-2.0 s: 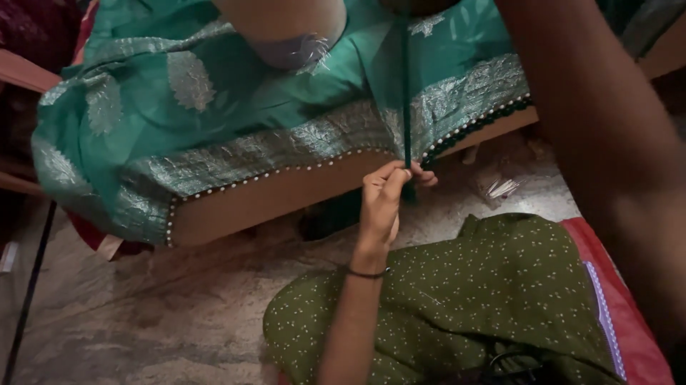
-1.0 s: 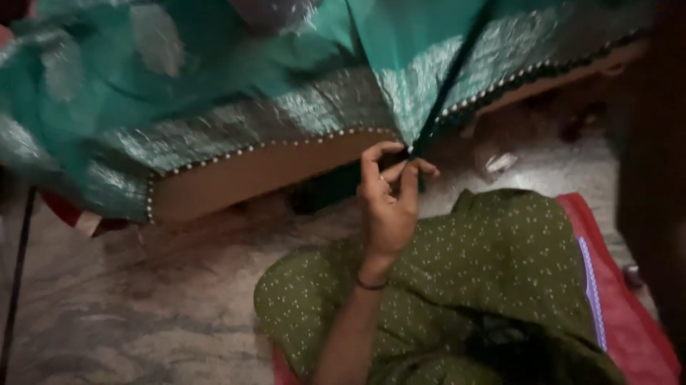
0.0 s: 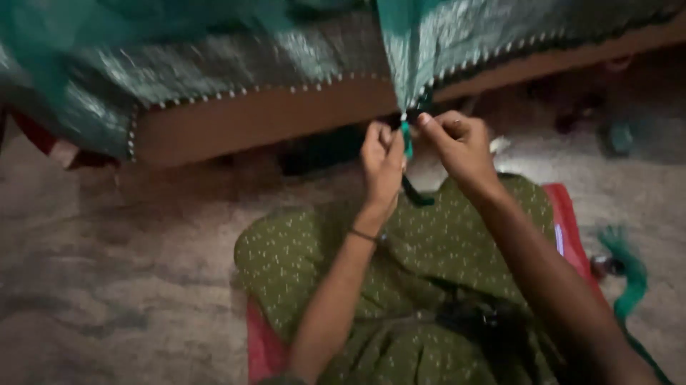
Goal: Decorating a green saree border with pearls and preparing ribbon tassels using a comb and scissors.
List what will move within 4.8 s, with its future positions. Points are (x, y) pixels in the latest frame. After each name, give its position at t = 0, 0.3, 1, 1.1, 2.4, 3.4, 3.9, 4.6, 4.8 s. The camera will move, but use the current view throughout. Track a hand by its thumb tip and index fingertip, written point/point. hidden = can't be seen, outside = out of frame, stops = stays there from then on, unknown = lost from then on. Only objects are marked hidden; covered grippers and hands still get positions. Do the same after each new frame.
dark green thread tassel: (408, 166) (404, 141) (413, 145) (406, 150) (414, 153) (416, 145) (417, 147) (426, 147) (426, 148)
purple comb: (560, 242) (560, 242) (560, 242) (560, 242) (553, 267) (496, 100) (524, 142) (492, 87) (474, 90)
left hand: (399, 128)/(389, 139) (404, 131)/(394, 138) (411, 119)/(424, 118) (412, 121)/(424, 120) (414, 119)/(429, 124) (412, 109)/(426, 110) (415, 110)/(429, 112) (426, 105)/(440, 104) (424, 105)/(439, 102)
right hand: (421, 125)/(418, 135) (407, 123)/(398, 124) (417, 131)/(407, 131) (417, 131)/(406, 130) (553, 272)/(562, 278) (531, 136)/(539, 106) (519, 134)/(517, 124) (447, 112)/(457, 94) (442, 109)/(452, 93)

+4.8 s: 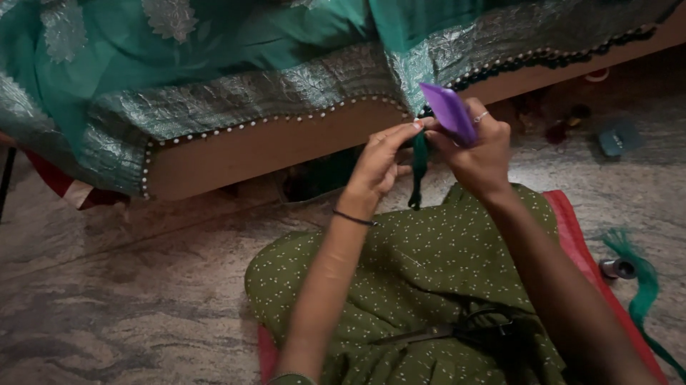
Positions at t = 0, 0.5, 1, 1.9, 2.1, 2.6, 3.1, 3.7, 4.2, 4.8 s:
dark green thread tassel: (419, 166) (418, 169) (415, 164) (407, 181) (410, 177) (409, 168) stops
purple comb: (450, 113) (440, 112) (529, 213) (489, 132) (487, 143) (495, 161) (503, 162) (480, 244) (467, 248) (467, 248)
left hand: (415, 127)/(429, 123) (412, 131)/(423, 128) (411, 136)/(423, 136) (404, 136)/(417, 135) (403, 136)/(416, 136) (405, 136)/(417, 137) (413, 135)/(413, 125) (409, 140)/(419, 139) (415, 152)/(416, 149) (415, 154)/(418, 155)
right hand: (430, 130)/(438, 115) (432, 137)/(440, 114) (533, 224)/(527, 205) (471, 146)/(456, 141) (479, 142)/(457, 141) (487, 168)/(479, 160) (477, 146)/(459, 145) (472, 220)/(466, 217) (420, 120)/(413, 121) (438, 141)/(437, 138)

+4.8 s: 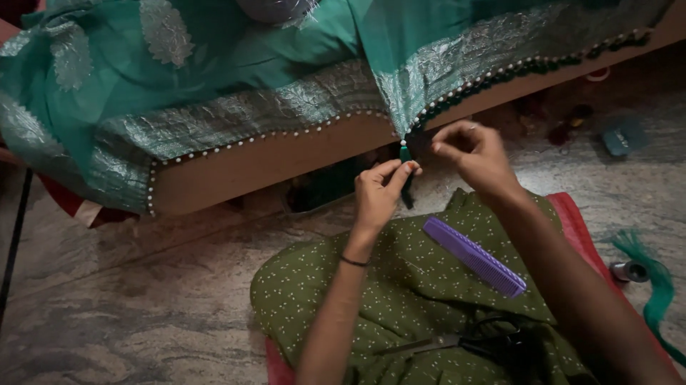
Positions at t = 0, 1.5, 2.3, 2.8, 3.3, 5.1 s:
left hand: (409, 164)/(413, 164) (409, 162)/(411, 158) (395, 142)/(415, 141) (406, 146)/(419, 145) (405, 150)/(413, 153) (400, 149)/(403, 147)
right hand: (433, 149)/(431, 146) (410, 148)/(398, 147) (414, 156)/(402, 163) (412, 158)/(400, 160) (408, 163)/(398, 161) (401, 102)/(404, 91)

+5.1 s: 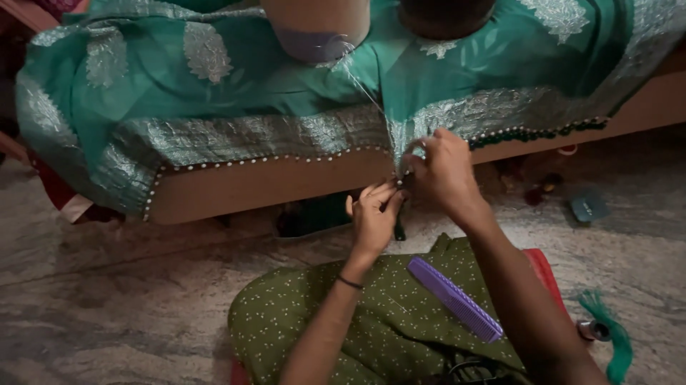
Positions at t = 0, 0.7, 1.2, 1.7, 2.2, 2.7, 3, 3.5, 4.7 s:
dark green thread tassel: (399, 219) (401, 217) (400, 217) (398, 215) (394, 220) (404, 216) (403, 217) (407, 218) (396, 194)
thin silver thread: (372, 98) hidden hidden (548, 264) (467, 216) (412, 185) hidden hidden hidden
left hand: (402, 193)/(404, 192) (403, 194)/(406, 198) (404, 191)/(407, 194) (401, 190)/(404, 192) (398, 193)/(402, 194) (403, 191)/(410, 194) (402, 194)/(409, 192) (403, 194)/(412, 193) (392, 192)/(388, 189)

